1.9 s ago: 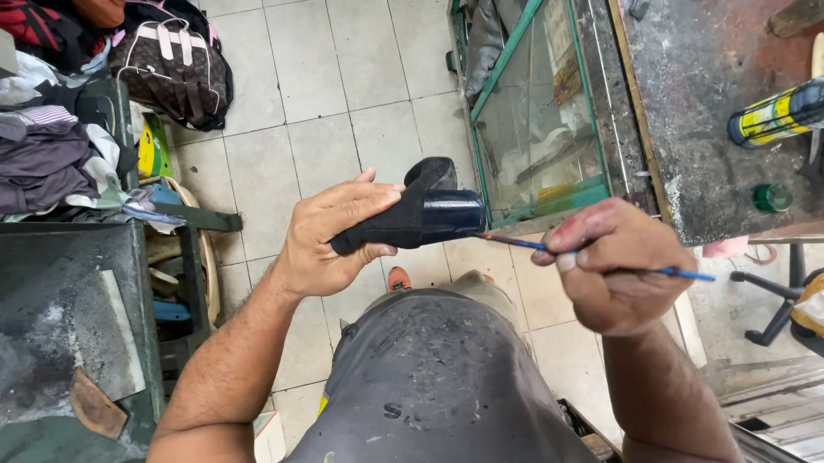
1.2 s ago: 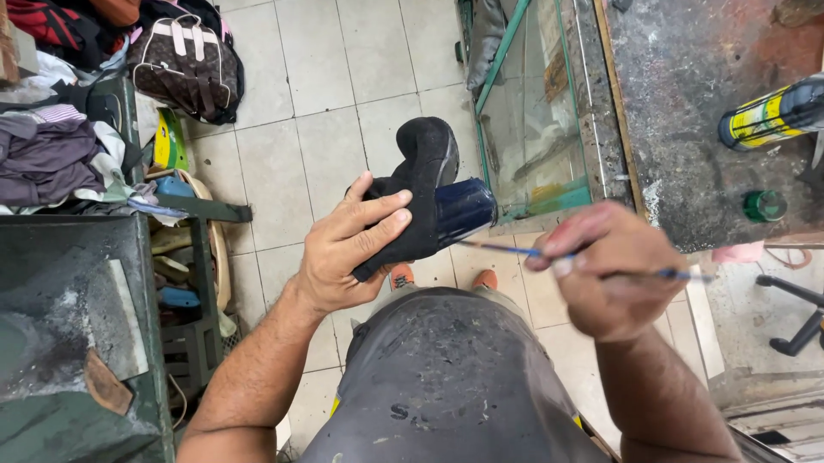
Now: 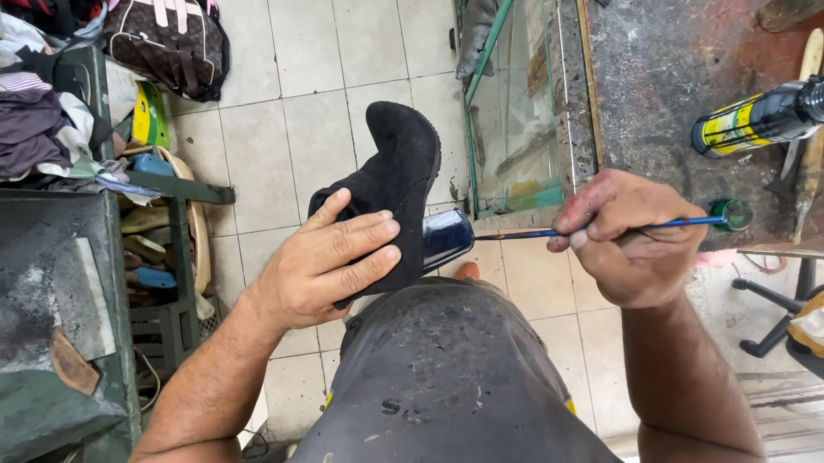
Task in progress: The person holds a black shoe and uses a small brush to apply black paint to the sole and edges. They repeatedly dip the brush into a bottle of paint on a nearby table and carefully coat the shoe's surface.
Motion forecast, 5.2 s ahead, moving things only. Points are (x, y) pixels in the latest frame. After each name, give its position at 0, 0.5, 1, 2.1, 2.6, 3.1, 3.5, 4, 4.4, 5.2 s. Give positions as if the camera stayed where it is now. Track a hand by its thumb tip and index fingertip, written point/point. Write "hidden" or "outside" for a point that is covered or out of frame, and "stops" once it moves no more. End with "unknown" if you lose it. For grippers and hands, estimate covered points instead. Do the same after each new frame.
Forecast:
black high-heeled ankle boot: (397, 193) (400, 214) (388, 234) (390, 239) (404, 244) (402, 242) (394, 241) (363, 228) (340, 221) (390, 214)
thin blue paintbrush: (600, 229) (581, 223) (581, 238) (590, 250) (577, 261) (581, 218) (556, 216) (495, 210) (470, 217) (537, 236)
left hand: (361, 285)/(393, 252) (364, 263)/(388, 237) (378, 247)/(379, 198) (374, 258)/(380, 209) (394, 257)/(399, 206) (396, 211)/(401, 187) (386, 184)/(381, 181) (356, 187)/(360, 172) (338, 174)/(337, 152) (394, 179)/(394, 154)
right hand: (571, 228)/(592, 243) (555, 223)/(562, 235) (553, 231)/(556, 247) (556, 256)/(562, 263) (531, 272)/(539, 269) (560, 208)/(580, 225) (525, 212)/(532, 227) (466, 205)/(475, 214) (440, 213)/(462, 231) (506, 226)/(519, 254)

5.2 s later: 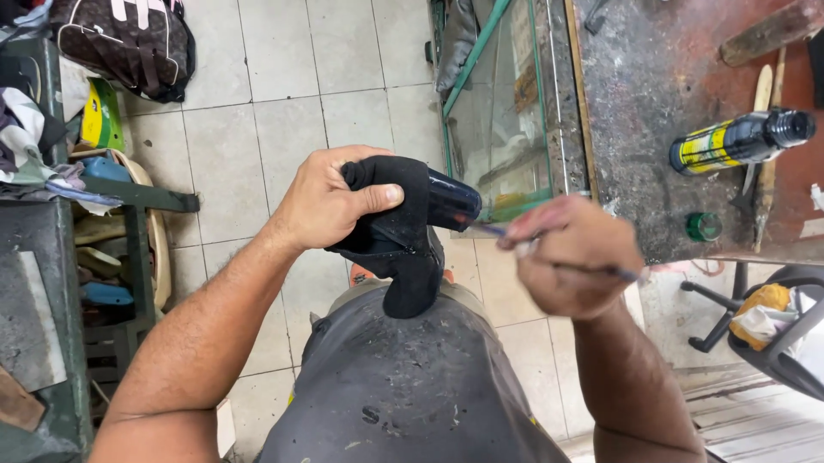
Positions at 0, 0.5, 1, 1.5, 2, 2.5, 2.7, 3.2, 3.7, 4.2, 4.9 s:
black high-heeled ankle boot: (402, 226) (452, 222) (485, 232) (459, 210) (420, 204) (400, 210) (395, 232) (390, 264) (402, 270) (389, 251) (334, 210)
thin blue paintbrush: (551, 248) (664, 214) (656, 205) (627, 259) (603, 222) (570, 253) (584, 194) (525, 246) (504, 242) (538, 232) (502, 235)
left hand: (407, 192)/(406, 167) (436, 239)/(441, 197) (467, 327)/(491, 298) (447, 301)/(471, 287) (407, 301)/(425, 289) (385, 306)/(408, 291) (360, 273)/(383, 261) (344, 199)/(345, 208) (350, 213)/(352, 221) (349, 200)/(343, 192) (296, 167)/(292, 153)
right hand: (521, 239)/(532, 266) (643, 210)/(655, 221) (634, 197)/(658, 218) (603, 268)/(634, 271) (580, 223)/(611, 226) (551, 263)/(559, 272) (570, 182)/(581, 193) (504, 246)/(524, 257) (488, 239)/(500, 258) (515, 228)/(524, 252) (490, 231)/(496, 237)

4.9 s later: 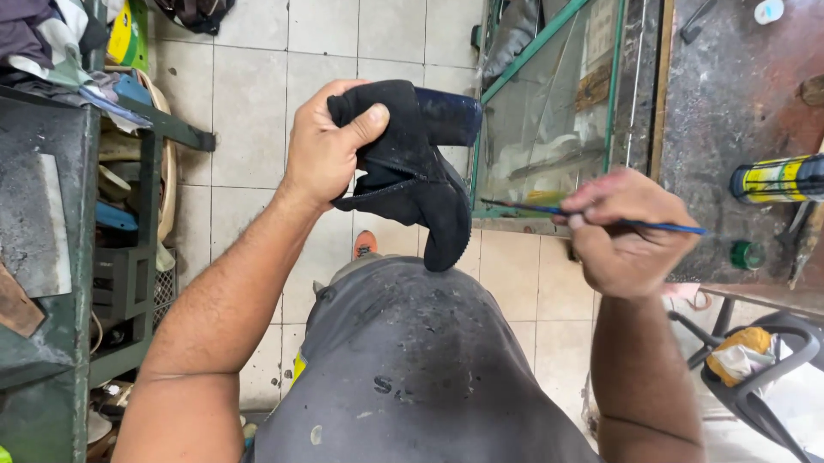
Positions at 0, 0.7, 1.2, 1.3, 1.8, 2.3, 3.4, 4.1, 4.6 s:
black high-heeled ankle boot: (408, 163) (392, 156) (397, 138) (405, 138) (419, 146) (421, 237) (456, 177) (465, 181) (432, 187)
thin blue paintbrush: (592, 216) (511, 221) (505, 261) (521, 228) (532, 159) (499, 233) (530, 239) (562, 240) outside
left hand: (383, 110)/(379, 95) (382, 107)/(378, 87) (383, 90)/(381, 66) (389, 98)/(390, 67) (385, 139)/(383, 102) (402, 199)/(406, 196) (446, 189)/(450, 172) (448, 196)/(454, 177) (429, 189)/(431, 171)
right hand: (580, 211)/(585, 218) (504, 213)/(495, 232) (495, 260)/(487, 270) (517, 223)/(501, 244) (504, 170)/(489, 144) (455, 243)/(456, 225) (498, 235)/(519, 244) (525, 229)/(541, 252) outside

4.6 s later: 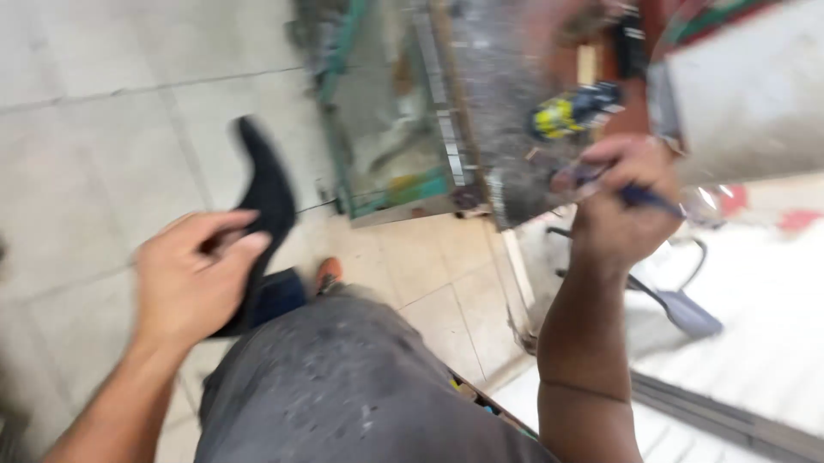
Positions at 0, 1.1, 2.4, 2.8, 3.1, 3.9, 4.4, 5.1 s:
black high-heeled ankle boot: (261, 234) (355, 198) (393, 170) (391, 169) (392, 168) (395, 168) (395, 181) (388, 201)
thin blue paintbrush: (624, 192) (693, 89) (488, 207) (497, 193) (507, 182) (523, 159) (524, 136) (520, 136)
left hand: (258, 237)/(254, 217) (348, 190)/(339, 175) (389, 181)/(389, 165) (383, 181)/(383, 166) (384, 180)/(384, 164) (388, 185)/(387, 167) (387, 205)/(387, 190) (378, 231)/(388, 218)
right hand: (586, 163)/(604, 190) (687, 89)/(699, 82) (477, 206)/(494, 205) (481, 192)/(500, 194) (492, 179)/(510, 182) (508, 154)/(526, 160) (506, 133)/(525, 138) (500, 137)/(522, 145)

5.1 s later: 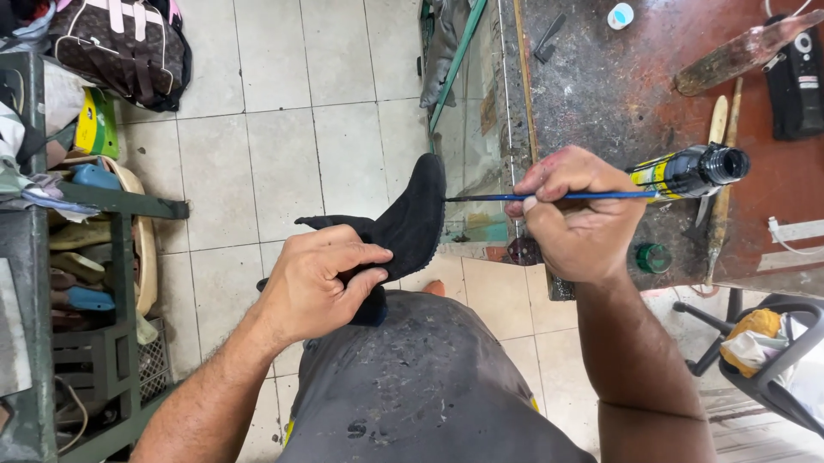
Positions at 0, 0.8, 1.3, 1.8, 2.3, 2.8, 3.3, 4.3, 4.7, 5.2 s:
black high-heeled ankle boot: (397, 239) (392, 241) (389, 221) (388, 210) (381, 211) (377, 214) (378, 212) (392, 244) (391, 246) (384, 244)
thin blue paintbrush: (551, 197) (556, 178) (521, 258) (484, 281) (460, 299) (466, 284) (470, 302) (500, 295) (489, 294) (491, 297)
left hand: (380, 267)/(392, 256) (377, 272)/(389, 266) (377, 246)/(382, 234) (378, 234)/(380, 216) (373, 234)/(373, 216) (371, 233)/(371, 216) (370, 234)/(370, 216) (362, 298)/(362, 297) (359, 300)/(362, 299) (356, 294)/(356, 294)
right hand: (528, 194)/(551, 207) (535, 177)/(550, 187) (501, 249)/(500, 261) (456, 271)/(473, 283) (436, 293)/(441, 303) (444, 274)/(456, 286) (437, 296)/(445, 305) (475, 294)/(480, 302) (460, 295)/(460, 302) (472, 297)/(487, 296)

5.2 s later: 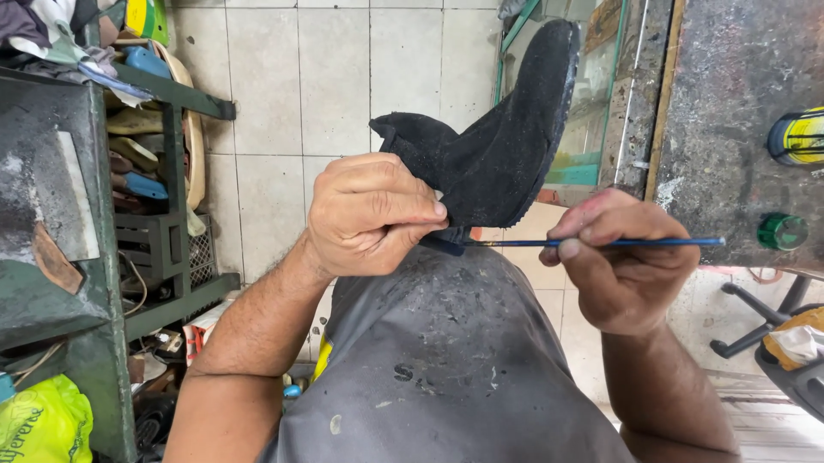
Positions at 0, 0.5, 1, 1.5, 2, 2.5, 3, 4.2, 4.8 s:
black high-heeled ankle boot: (487, 157) (478, 203) (485, 206) (487, 208) (485, 205) (480, 201) (456, 176) (460, 161) (351, 140)
thin blue paintbrush: (595, 242) (559, 264) (546, 269) (566, 262) (545, 269) (530, 277) (545, 275) (552, 236) (583, 172)
left hand: (442, 213)/(442, 213) (444, 245)/(451, 249) (450, 249)/(454, 250) (452, 248)/(456, 247) (452, 246)/(456, 244) (451, 239)/(453, 235) (441, 194)/(438, 188) (445, 170)/(449, 153) (331, 140)/(330, 116)
right hand: (569, 238)/(591, 239) (530, 262)/(551, 265) (523, 269)/(543, 272) (529, 257)/(548, 264) (515, 269)/(529, 274) (505, 277)/(524, 280) (512, 273)/(529, 277) (528, 229)/(545, 243) (575, 165)/(580, 171)

